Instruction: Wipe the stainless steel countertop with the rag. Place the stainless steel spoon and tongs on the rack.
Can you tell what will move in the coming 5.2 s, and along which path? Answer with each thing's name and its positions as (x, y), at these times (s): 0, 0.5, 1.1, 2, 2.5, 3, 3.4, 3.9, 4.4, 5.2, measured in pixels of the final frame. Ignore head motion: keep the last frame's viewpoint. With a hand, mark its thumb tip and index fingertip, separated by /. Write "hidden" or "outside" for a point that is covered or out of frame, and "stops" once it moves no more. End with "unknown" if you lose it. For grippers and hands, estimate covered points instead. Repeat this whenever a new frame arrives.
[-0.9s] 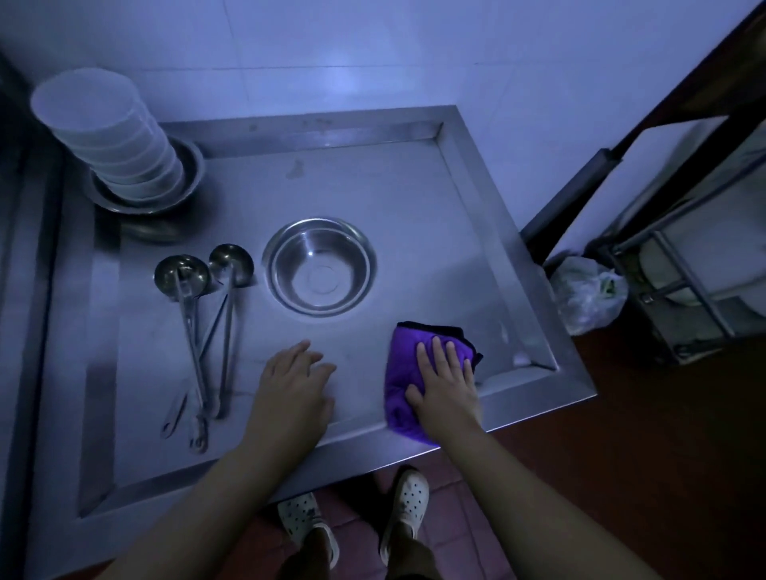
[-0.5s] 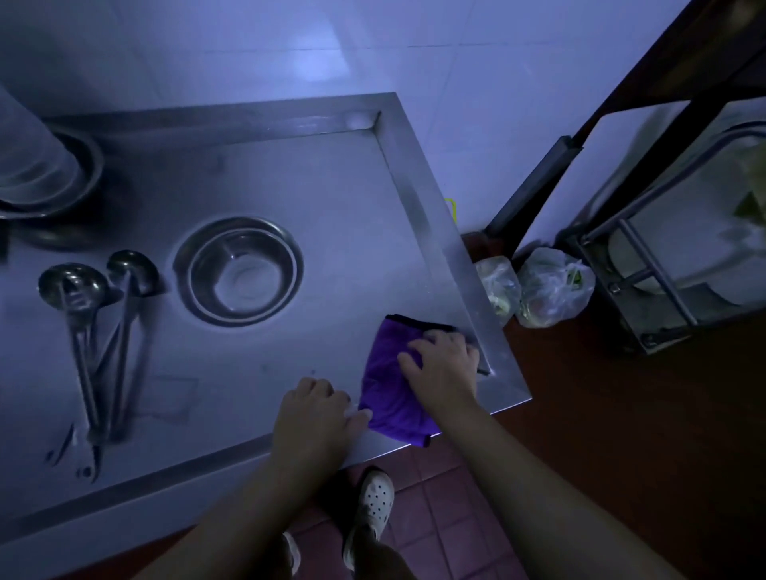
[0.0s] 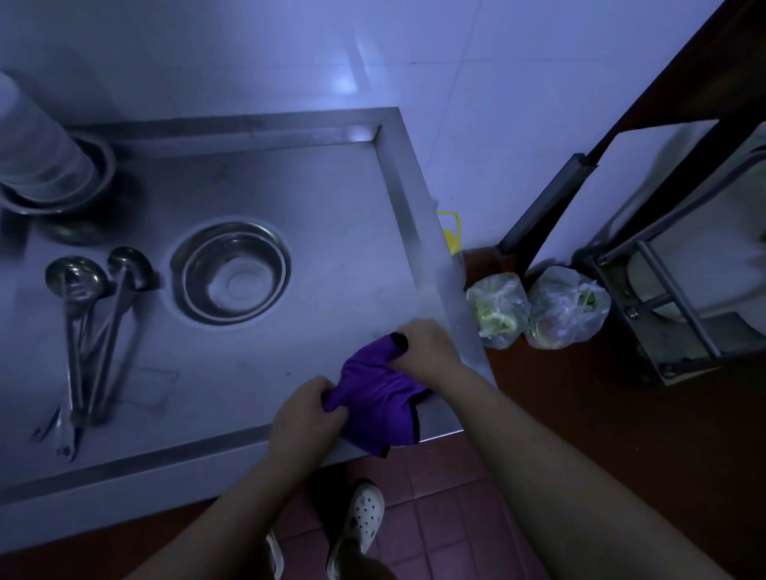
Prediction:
purple rag: (377, 398) (406, 385) (405, 415) (375, 395) (375, 395) (375, 395) (375, 395) hidden hidden hidden
pair of steel ladles: (87, 311) (87, 311) (87, 311) (87, 311) (81, 307) (75, 308) (77, 311) outside hidden hidden
stainless steel tongs: (93, 353) (93, 353) (93, 353) (93, 353) (88, 341) (106, 329) (129, 316) (8, 297) outside hidden
left hand: (341, 409)/(336, 406) (335, 355)/(342, 357) (310, 373)/(310, 360) (81, 353)/(36, 356) (32, 360)/(36, 373) (52, 370)/(25, 376) (11, 365)/(21, 362) outside unknown
right hand: (393, 358)/(401, 346) (445, 358)/(448, 340) (448, 360)/(457, 345) (112, 352)/(108, 358) (70, 357)/(89, 360) (110, 347)/(103, 359) (127, 337)/(129, 349) (17, 314)/(29, 326) outside unknown

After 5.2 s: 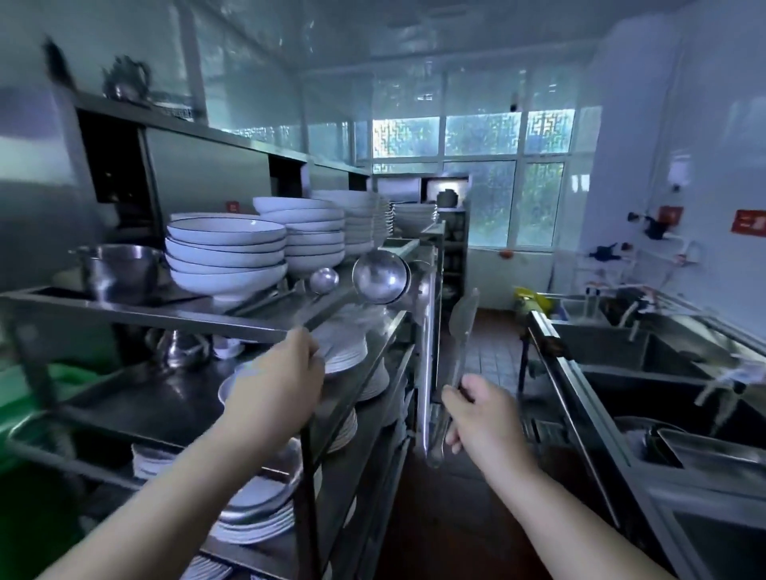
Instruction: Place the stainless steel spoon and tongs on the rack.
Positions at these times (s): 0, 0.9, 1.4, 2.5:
pair of steel ladles: (349, 299) (311, 275) stops
stainless steel tongs: (444, 368) (385, 278) (357, 274) (299, 289)
left hand: (311, 347)/(308, 354) (286, 286)/(282, 287) (297, 287)/(282, 286) (282, 296)/(267, 301)
right hand: (446, 392)/(450, 408) (388, 288)/(387, 294) (361, 279)/(365, 283) (355, 281)/(344, 277)

